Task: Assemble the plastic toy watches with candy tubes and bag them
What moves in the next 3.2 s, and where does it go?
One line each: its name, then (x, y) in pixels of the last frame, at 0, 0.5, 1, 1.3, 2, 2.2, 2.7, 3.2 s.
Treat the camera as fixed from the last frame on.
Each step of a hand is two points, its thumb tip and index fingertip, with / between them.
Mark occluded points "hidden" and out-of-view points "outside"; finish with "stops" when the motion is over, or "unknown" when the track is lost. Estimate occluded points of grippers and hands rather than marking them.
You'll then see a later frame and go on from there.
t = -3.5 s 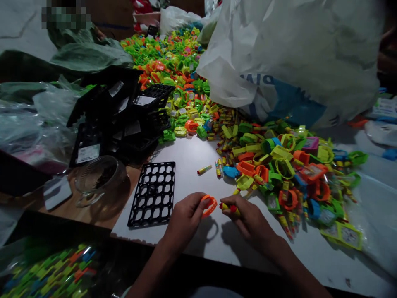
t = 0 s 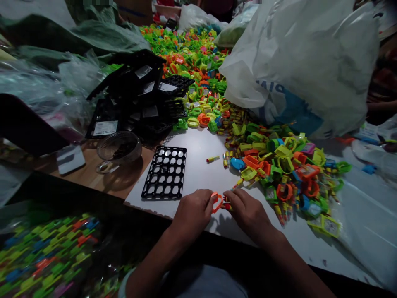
orange toy watch: (216, 202) (217, 201) (216, 201) (216, 202) (215, 209) (214, 212) (219, 203) (220, 203)
bunch of yellow candy tubes with red caps: (227, 204) (226, 205) (224, 204) (222, 205) (224, 210) (224, 211) (228, 207) (234, 203)
left hand: (215, 196)/(212, 206) (215, 196)/(213, 204) (213, 197)/(212, 204) (213, 198)/(212, 205) (215, 202)/(211, 213) (215, 204)/(213, 214) (217, 197)/(218, 203) (221, 196)/(223, 201)
right hand: (228, 203)/(224, 195) (228, 204)/(224, 194) (225, 204)/(224, 192) (225, 203)/(222, 196) (223, 208)/(225, 209) (223, 208)/(226, 211) (228, 206)/(227, 202) (234, 200)/(228, 197)

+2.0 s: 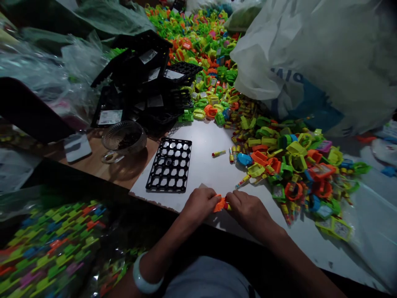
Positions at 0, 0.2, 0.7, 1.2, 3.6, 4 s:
bunch of yellow candy tubes with red caps: (228, 205) (228, 207) (233, 203) (239, 199) hidden hidden
heap of green and yellow toy watches: (207, 98) (207, 98) (207, 98) (207, 98) (197, 122) (199, 124)
left hand: (220, 197)/(215, 208) (219, 199)/(217, 209) (222, 192)/(223, 199) (227, 192)/(228, 197) (208, 124)/(205, 118) (208, 105)/(203, 103)
right hand: (227, 203)/(230, 205) (228, 203)/(230, 206) (233, 202)/(232, 198) (240, 197)/(233, 193) (233, 153)/(227, 146) (232, 153)/(227, 145)

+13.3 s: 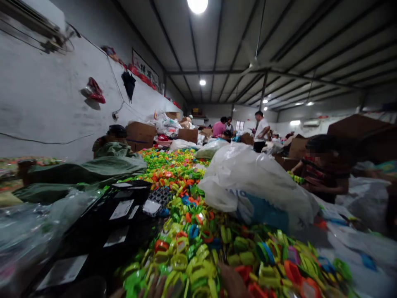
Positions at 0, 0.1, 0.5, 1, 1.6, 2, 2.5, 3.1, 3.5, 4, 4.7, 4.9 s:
heap of green and yellow toy watches: hidden hidden (192, 275) (196, 267) (180, 279) stops
green toy watch: hidden hidden hidden hidden (226, 283) (226, 283) (226, 283) (226, 283) (226, 283) (234, 278) outside outside
right hand: (217, 282)/(208, 261) (230, 293)/(221, 261) (252, 278)/(238, 252) (254, 266)/(246, 261) (239, 288)/(246, 286) (239, 290)/(240, 290) outside (237, 293)/(238, 282) (235, 282)/(229, 276) (240, 285)/(237, 281) outside outside

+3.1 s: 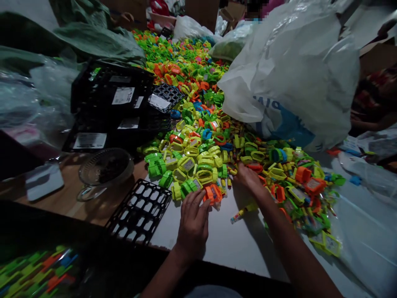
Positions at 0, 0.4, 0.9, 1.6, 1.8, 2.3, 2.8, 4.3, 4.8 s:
green toy watch: (224, 171) (224, 171) (234, 169) (211, 189) (216, 192) (210, 200) (214, 206) (264, 170) hidden
handful of yellow candy tubes with red caps: hidden hidden hidden (240, 190) (235, 193) (242, 202) (237, 206) (287, 189) (241, 201)
orange toy watch: (216, 193) (216, 193) (216, 193) (216, 193) (216, 193) (216, 193) (216, 193) (216, 193) (223, 189)
left hand: (206, 212)/(213, 202) (208, 210)/(214, 200) (208, 210)/(214, 199) (213, 194)/(213, 182) (219, 199)/(221, 184) (213, 199)/(215, 193) (215, 205)/(216, 205) (214, 202)/(213, 212) (214, 203)/(214, 189)
right hand: (235, 177)/(237, 171) (236, 171)/(230, 168) (240, 174)/(237, 171) (233, 193)/(233, 191) (227, 199)/(227, 195) (231, 204)/(233, 200) (230, 212)/(235, 213) (279, 191)/(275, 182) (229, 201)/(227, 201)

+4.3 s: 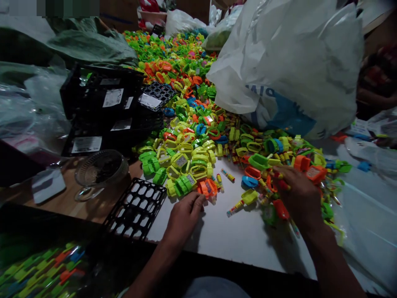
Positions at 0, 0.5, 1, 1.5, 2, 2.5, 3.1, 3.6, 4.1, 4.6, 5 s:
handful of yellow candy tubes with red caps: (281, 180) (234, 194) (230, 203) (229, 204) (230, 228) (299, 179) (222, 203) (221, 204) (222, 204) (223, 223) (261, 201)
orange toy watch: (212, 188) (219, 183) (206, 199) (210, 204) (209, 220) (302, 161) hidden hidden hidden hidden hidden
orange toy watch: (203, 190) (207, 187) (207, 186) (207, 186) (207, 186) (207, 187) (205, 198) (205, 202) (209, 204) (210, 218) (239, 182)
left hand: (206, 196)/(206, 207) (205, 198)/(206, 184) (205, 193)/(207, 202) (207, 198)/(209, 202) (210, 205)/(205, 220) (209, 194)/(205, 191) (201, 190)/(205, 185) (203, 193)/(207, 198) (209, 196)/(211, 201) (212, 200)/(207, 217) (203, 190)/(204, 197)
right hand: (273, 183)/(269, 174) (221, 195)/(220, 195) (221, 204)/(219, 199) (225, 204)/(215, 194) (220, 219)/(219, 219) (285, 179)/(284, 165) (210, 207)/(210, 197) (219, 207)/(209, 195) (228, 203)/(210, 192) (220, 213)/(214, 208) (258, 194)/(249, 185)

